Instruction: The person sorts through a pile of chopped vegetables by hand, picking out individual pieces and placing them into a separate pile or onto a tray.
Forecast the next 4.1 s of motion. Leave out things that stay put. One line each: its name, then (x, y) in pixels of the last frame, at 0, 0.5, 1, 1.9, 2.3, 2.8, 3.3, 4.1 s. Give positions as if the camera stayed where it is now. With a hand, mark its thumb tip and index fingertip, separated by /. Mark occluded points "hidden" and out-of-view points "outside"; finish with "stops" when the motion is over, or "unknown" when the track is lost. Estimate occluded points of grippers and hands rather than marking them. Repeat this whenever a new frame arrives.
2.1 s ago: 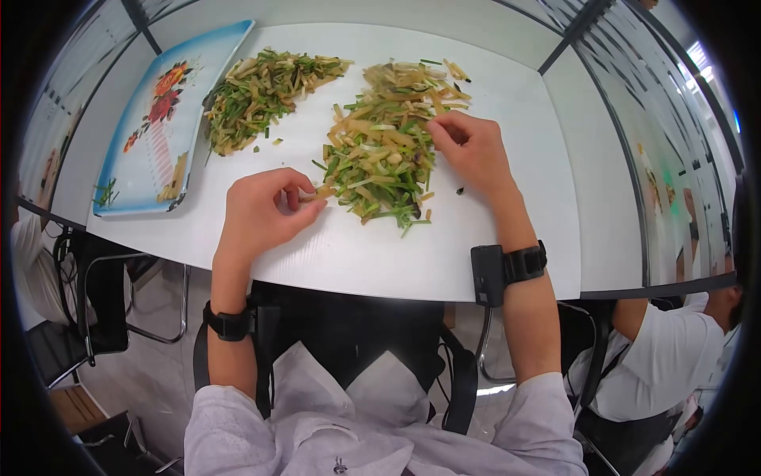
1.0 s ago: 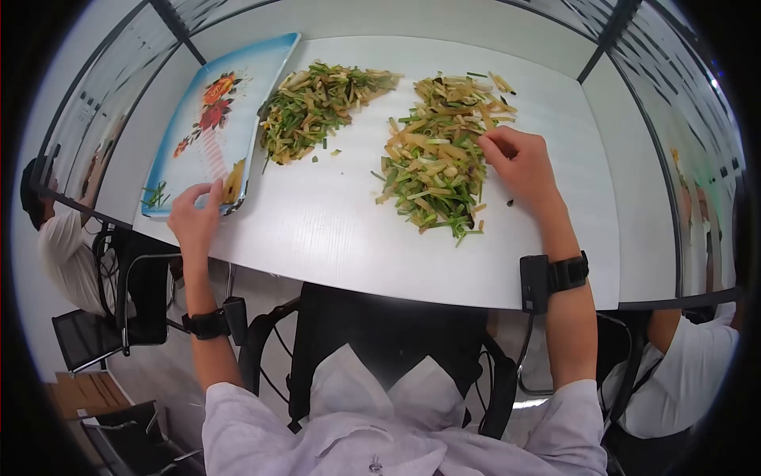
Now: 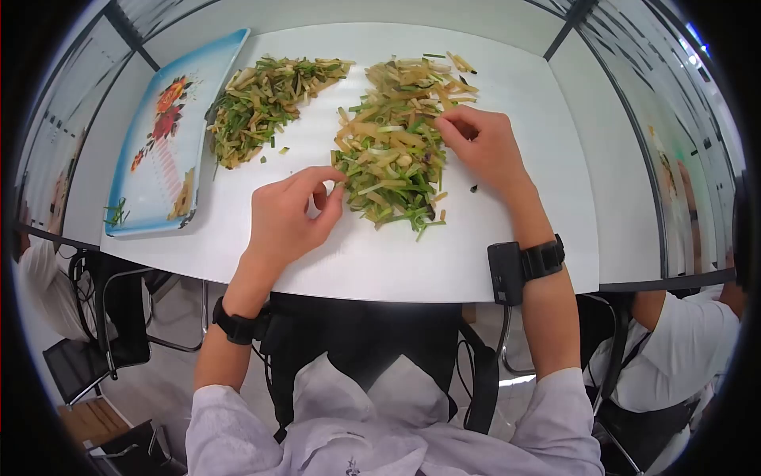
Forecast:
small pale green scallion piece: hidden hidden hidden hidden (417, 137) (353, 199) (345, 208) (110, 211)
left hand: (334, 193)/(341, 175) (340, 209)/(355, 195) (339, 211)/(353, 190) (338, 206)/(346, 198) (338, 205)/(349, 198) (353, 216)/(354, 182) (347, 217)/(343, 209) (104, 208)/(96, 194)
right hand: (442, 125)/(443, 127) (413, 178)/(419, 164) (416, 180)/(414, 171) (423, 169)/(424, 160) (427, 145)/(424, 134) (367, 204)/(355, 170) (366, 217)/(348, 190) (456, 97)/(449, 94)

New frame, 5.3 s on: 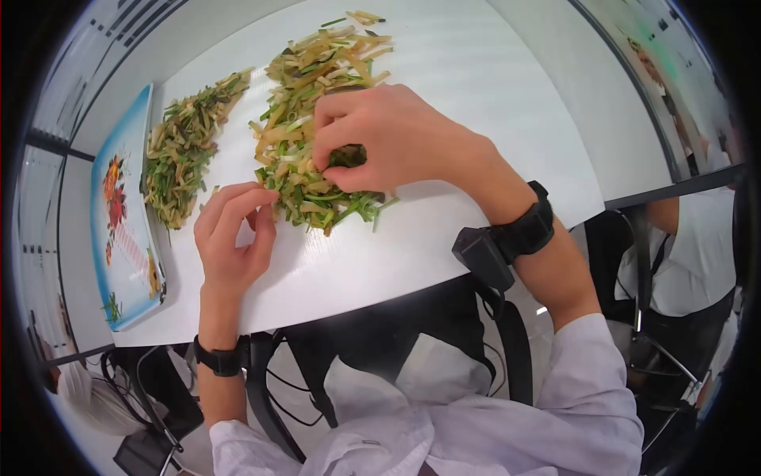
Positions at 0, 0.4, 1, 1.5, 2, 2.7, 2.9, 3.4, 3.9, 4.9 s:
curled white-green scallion piece: hidden (314, 169) (295, 198) (291, 220) (300, 222) (300, 237) (235, 221) (107, 311) hidden hidden
left hand: (259, 204)/(267, 194) (262, 216)/(273, 206) (292, 224)/(278, 204) (286, 220)/(276, 218) (298, 230)/(282, 232) (283, 233)/(280, 229) (217, 219)/(213, 218) (104, 320)/(99, 312) (205, 197)/(206, 186) (290, 210)/(286, 205)
right hand: (338, 169)/(334, 165) (338, 174)/(336, 169) (316, 198)/(311, 192) (310, 227)/(290, 213) (306, 221)/(301, 213) (314, 235)/(311, 226) (312, 192)/(313, 181) (328, 148)/(333, 144) (342, 115)/(345, 113) (339, 117)/(337, 113)

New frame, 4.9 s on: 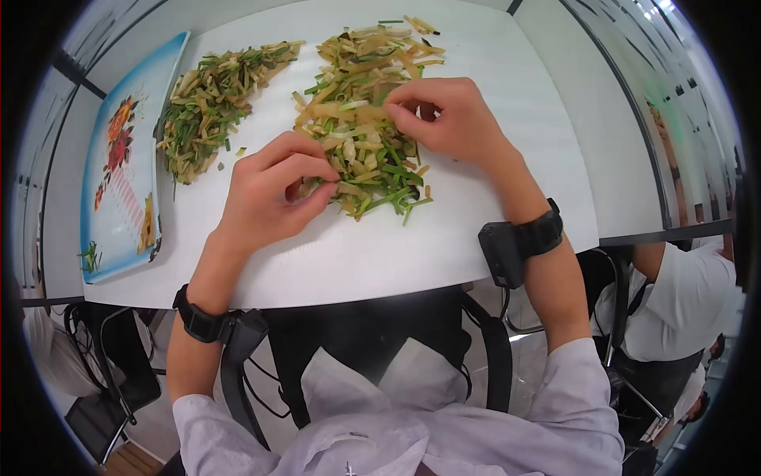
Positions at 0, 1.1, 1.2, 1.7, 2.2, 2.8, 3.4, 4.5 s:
left hand: (328, 186)/(328, 179) (302, 163)/(299, 155) stops
right hand: (395, 109)/(393, 105) (398, 114)/(392, 101) (396, 113)/(390, 101) (399, 107)/(392, 99) (400, 117)/(399, 108) (423, 137)/(419, 126) (430, 136)/(418, 120) (425, 124)/(424, 111)

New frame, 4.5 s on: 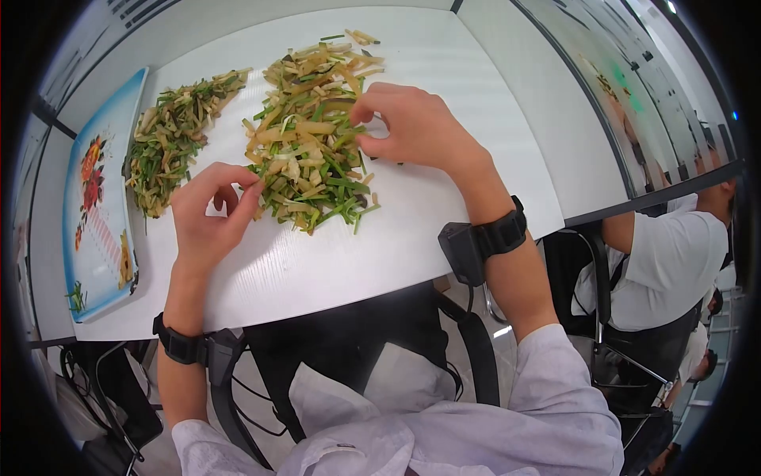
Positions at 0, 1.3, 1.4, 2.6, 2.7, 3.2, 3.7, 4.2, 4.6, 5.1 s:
bright green scallion strip: hidden (344, 120) (344, 120) (294, 181) (294, 181) (289, 181) (276, 187) (281, 179) (296, 189) (293, 188)
left hand: (253, 185)/(250, 182) (250, 186)/(250, 182) (251, 187)/(250, 183) (280, 196)/(271, 187) (280, 196)/(272, 180) (283, 196)/(279, 189) (275, 191)/(267, 180) (273, 190)/(272, 182) (280, 195)/(280, 187) (275, 198)/(276, 188)
right hand: (367, 134)/(365, 122) (361, 125)/(364, 119) (360, 126)/(365, 120) (311, 191)/(309, 179) (311, 192)/(309, 177) (309, 185)/(298, 169) (307, 183)/(296, 176) (305, 174)/(301, 167) (313, 156)/(312, 151) (317, 146)/(317, 142)

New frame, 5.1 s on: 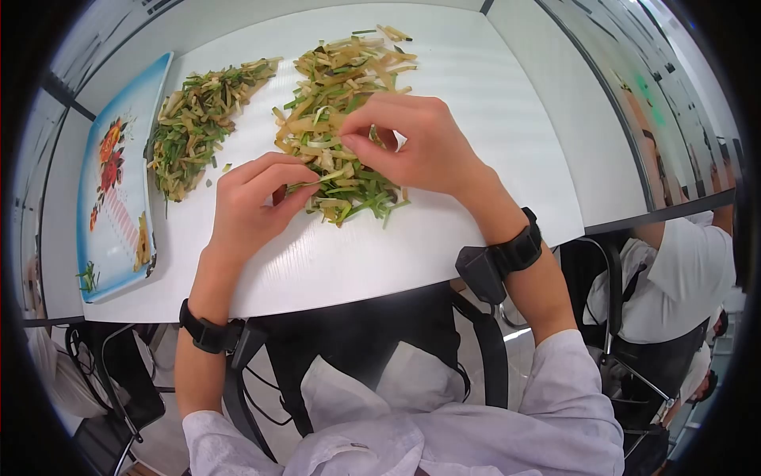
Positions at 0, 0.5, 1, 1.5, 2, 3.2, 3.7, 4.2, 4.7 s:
bright green scallion strip: (323, 178) (302, 171) (313, 179) (302, 186) (260, 160) (198, 189) (86, 268) hidden hidden
left hand: (304, 188)/(307, 178) (288, 178)/(301, 168) (309, 202)/(294, 156) (293, 193)/(291, 176) (264, 164)/(265, 155) (194, 198)/(183, 184) (84, 262)/(81, 264) (182, 123)/(186, 118) (297, 142)/(301, 127)

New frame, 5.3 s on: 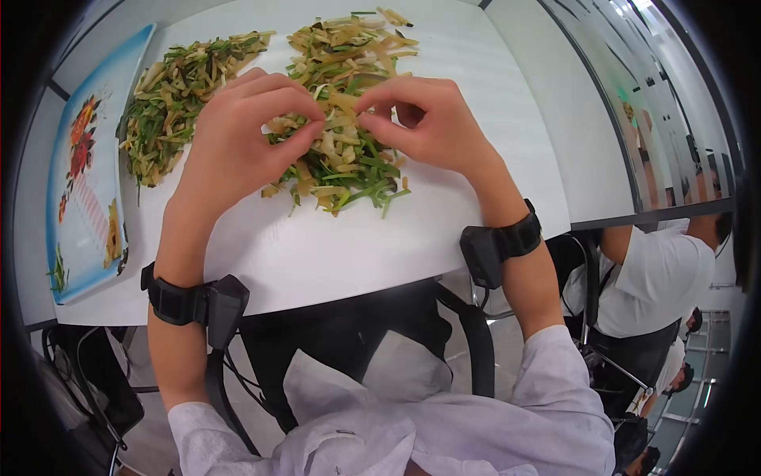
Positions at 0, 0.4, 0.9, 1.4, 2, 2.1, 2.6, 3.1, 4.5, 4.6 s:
translucent yellow vegetable slice: (342, 101) (342, 101) (342, 101) (356, 105) (353, 105) (355, 105) (352, 103) (347, 114) (356, 113) (355, 109)
left hand: (306, 128)/(309, 114) (319, 109)/(323, 90) (315, 113)/(335, 84) (327, 120)/(340, 104) (328, 123)/(344, 109) (328, 122)/(344, 109) (332, 138)/(352, 118) (342, 139)/(343, 124) (326, 122)/(335, 116) (327, 122)/(340, 111)
right hand: (369, 122)/(362, 109) (371, 137)/(373, 124) (379, 123)/(376, 115) (380, 120)/(373, 107) (374, 120)/(362, 114) (371, 119)/(362, 112) (367, 116)/(364, 104) (362, 127)/(350, 112) (363, 125)/(356, 113) (364, 124)/(357, 111)

